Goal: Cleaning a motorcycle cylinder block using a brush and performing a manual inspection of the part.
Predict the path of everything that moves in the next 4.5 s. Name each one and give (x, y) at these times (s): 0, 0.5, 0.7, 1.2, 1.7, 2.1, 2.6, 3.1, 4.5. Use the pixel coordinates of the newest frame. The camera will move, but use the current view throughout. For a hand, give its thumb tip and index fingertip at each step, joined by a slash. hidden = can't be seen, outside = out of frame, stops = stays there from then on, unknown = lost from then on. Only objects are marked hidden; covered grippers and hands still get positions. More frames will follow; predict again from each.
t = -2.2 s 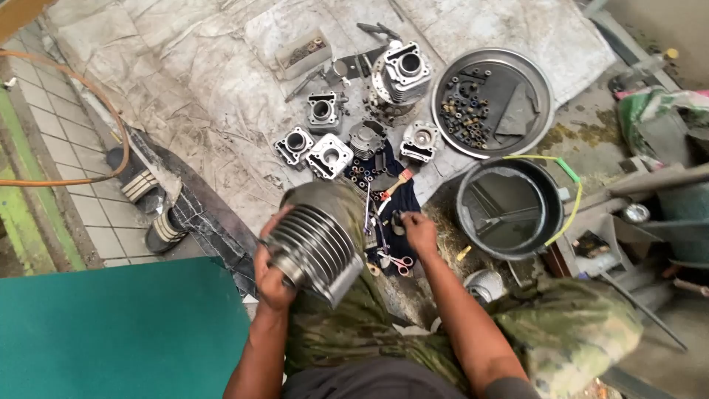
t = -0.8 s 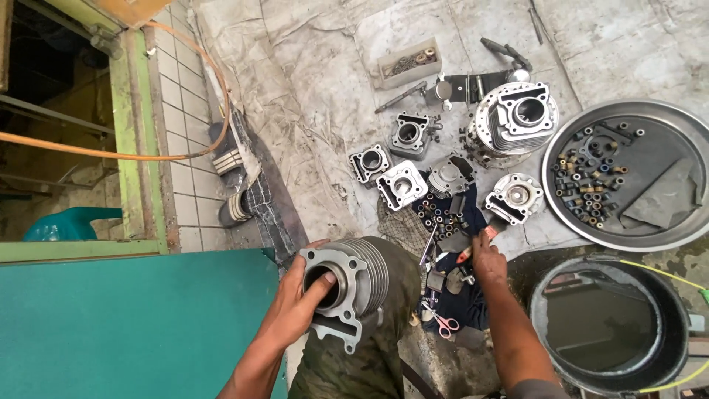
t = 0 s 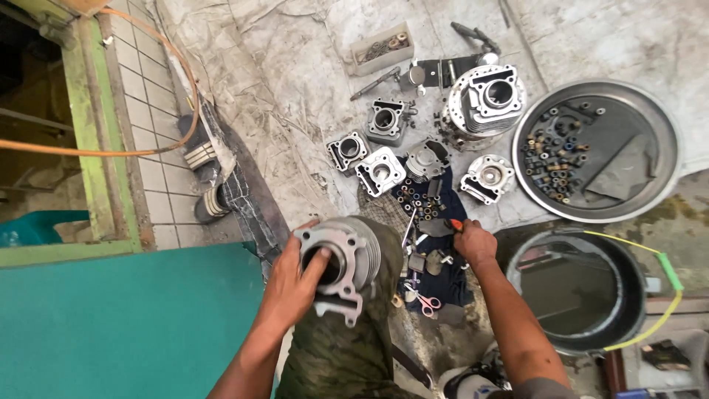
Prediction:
finned metal cylinder block: (339, 264) (336, 249) (329, 246) (351, 254) (351, 258) (345, 263) (347, 251) (347, 262) (341, 253)
paintbrush with orange-tipped handle: (454, 225) (503, 216) (490, 205) (443, 259) (435, 300) (449, 285) (449, 285) (433, 330) (409, 344)
left hand: (323, 253)/(316, 225) (349, 271)/(298, 224) (370, 286)/(288, 233) (381, 292)/(312, 239) (366, 305)/(313, 232) (372, 310)/(301, 246) (380, 284)/(285, 245) (360, 303)/(281, 238) (355, 292)/(290, 230)
right hand: (460, 234)/(465, 230) (502, 211)/(503, 211) (493, 215)/(490, 201) (462, 275)/(448, 256) (456, 309)/(440, 300) (475, 291)/(459, 288) (448, 296)/(451, 279) (430, 337)/(426, 326) (407, 352)/(402, 346)

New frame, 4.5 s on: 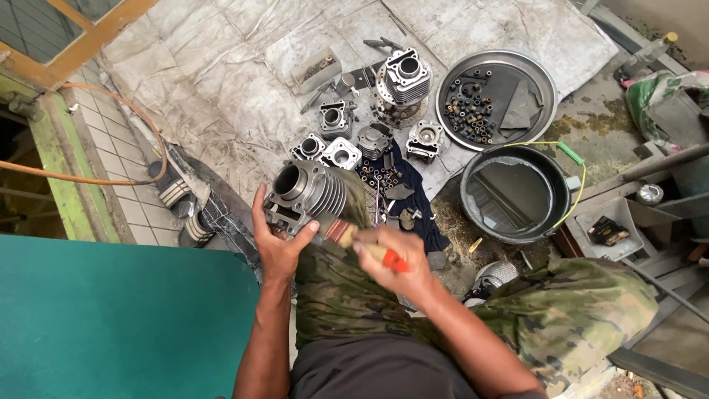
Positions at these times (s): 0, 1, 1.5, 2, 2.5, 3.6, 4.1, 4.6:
finned metal cylinder block: (304, 196) (306, 199) (308, 200) (310, 203) (312, 203) (306, 208) stops
paintbrush with orange-tipped handle: (361, 243) (372, 205) (373, 211) (365, 230) (364, 201) (386, 214) (388, 197) (377, 220)
left hand: (318, 223)/(262, 185) (322, 227)/(266, 187) (324, 230)/(267, 187) (330, 238)/(271, 188) (330, 239)/(273, 191) (324, 242)/(244, 203) (322, 247)/(252, 196) (327, 248)/(259, 200)
right hand: (359, 243)/(355, 242) (364, 207)/(362, 202) (370, 211)/(366, 211) (358, 229)/(361, 237) (358, 199)/(356, 194) (385, 209)/(379, 210) (393, 192)/(385, 194) (378, 220)/(370, 216)

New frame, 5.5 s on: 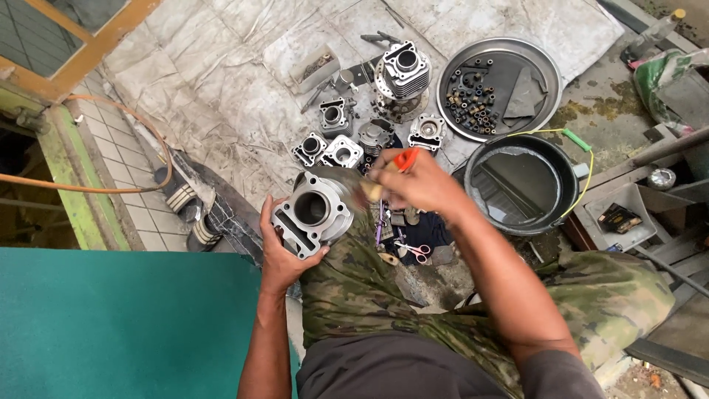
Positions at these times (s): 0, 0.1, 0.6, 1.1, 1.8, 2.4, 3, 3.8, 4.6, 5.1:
finned metal cylinder block: (312, 213) (311, 211) (310, 214) (312, 205) (306, 191) stops
paintbrush with orange-tipped handle: (379, 183) (383, 172) (386, 158) (367, 257) (396, 209) (379, 223) (369, 218) (374, 189) (368, 213) (369, 204)
left hand: (329, 250)/(269, 197) (328, 250)/(269, 199) (327, 252)/(266, 201) (336, 247)/(264, 199) (319, 211)/(266, 183) (323, 210)/(269, 183) (324, 209)/(269, 182) (320, 211)/(267, 185) stops
right hand: (377, 177)/(371, 183) (386, 166)/(380, 172) (394, 149)/(385, 151) (366, 255)/(358, 252) (394, 208)/(387, 202) (369, 224)/(368, 212) (360, 213)/(357, 204) (366, 191)/(364, 180) (354, 214)/(356, 212) (357, 206)/(356, 200)

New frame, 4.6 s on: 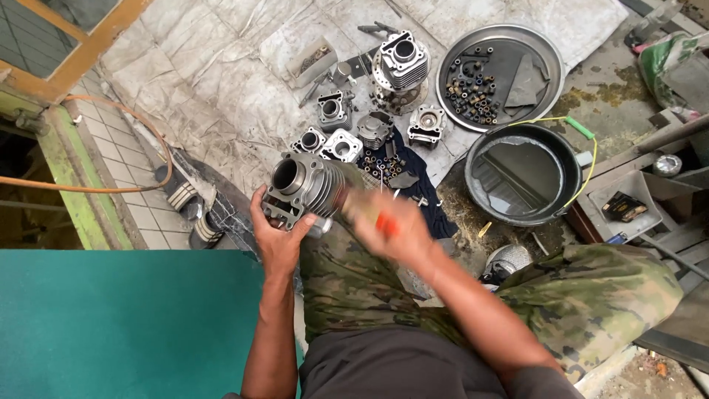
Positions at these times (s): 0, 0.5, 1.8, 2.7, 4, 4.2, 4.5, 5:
finned metal cylinder block: (302, 190) (303, 191) (323, 204) (317, 211) (301, 216) (302, 220) stops
paintbrush with orange-tipped handle: (366, 211) (367, 200) (407, 204) (385, 224) (374, 249) (388, 223) (378, 255) (389, 233)
left hand: (317, 212)/(264, 184) (320, 212)/(264, 182) (340, 244)/(289, 186) (282, 198)/(278, 188) (267, 201)/(272, 188) (269, 201)/(276, 186) (273, 197)/(278, 181) (275, 196)/(277, 183)
right hand: (351, 212)/(353, 209) (355, 203)/(353, 197) (401, 209)/(395, 206) (371, 223)/(365, 207) (359, 252)/(352, 248) (375, 219)/(365, 206) (367, 258)/(357, 248) (379, 232)/(366, 220)

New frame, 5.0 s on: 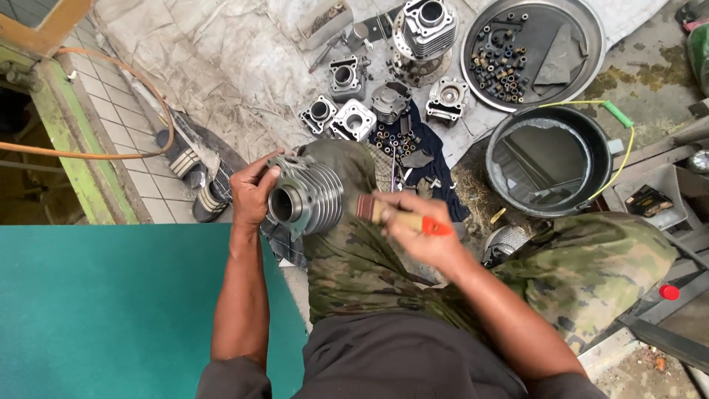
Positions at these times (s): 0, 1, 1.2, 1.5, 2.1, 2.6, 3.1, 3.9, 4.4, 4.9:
finned metal cylinder block: (301, 197) (308, 208) (304, 210) (306, 210) (313, 211) (317, 213) (311, 217) (308, 234) (317, 215) (348, 197)
paintbrush with orange-tipped handle: (397, 216) (385, 182) (389, 213) (386, 199) (377, 182) (391, 158) (456, 191) (458, 168) stops
small gray sandpaper piece: (407, 193) (407, 193) (407, 193) (407, 193) (407, 193) (407, 193) (407, 193) (409, 177) (416, 156) (214, 98)
left hand: (278, 170)/(280, 155) (306, 178)/(304, 157) (304, 181)/(303, 160) (306, 183)/(305, 161) (309, 181)/(311, 161) (297, 166)/(312, 167) (293, 179)/(293, 174) (283, 212)/(284, 196) (306, 192)/(302, 177) (335, 163)/(322, 152)
right hand: (387, 216)/(374, 202) (367, 192)/(355, 171) (377, 228)/(364, 219) (370, 220)/(354, 207) (366, 185)/(351, 174) (374, 156)/(368, 136) (445, 209)/(452, 212) (408, 220)/(410, 202) (417, 188)/(418, 187) (399, 207)/(377, 186)

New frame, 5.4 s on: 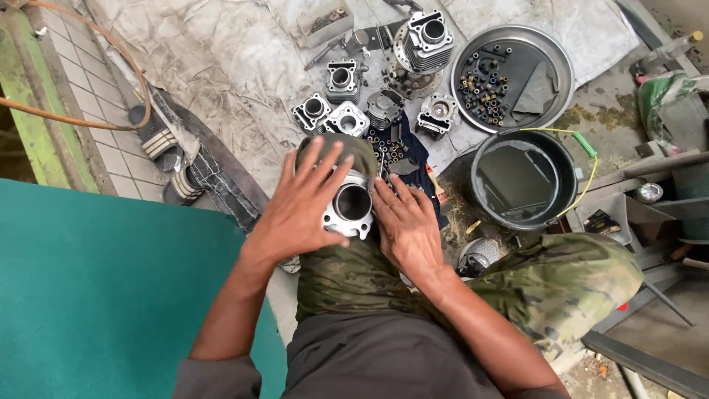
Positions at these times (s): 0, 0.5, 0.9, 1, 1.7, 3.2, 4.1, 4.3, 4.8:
finned metal cylinder block: (348, 205) (338, 187) (339, 183) (339, 181) (342, 177) (347, 186) stops
left hand: (346, 243)/(350, 160) (353, 203)/(316, 159) (363, 197)/(315, 162) (363, 199)/(317, 160) (365, 180)/(323, 152) (362, 206)/(336, 157) (360, 199)/(335, 153) (368, 204)/(336, 160) (362, 201)/(338, 157)
right hand: (379, 210)/(368, 185) (370, 245)/(350, 207) (369, 252)/(362, 202) (370, 250)/(362, 200) (374, 236)/(359, 183) (353, 204)/(353, 158) (344, 199)/(353, 148) (355, 227)/(365, 179) (350, 201)/(354, 153)

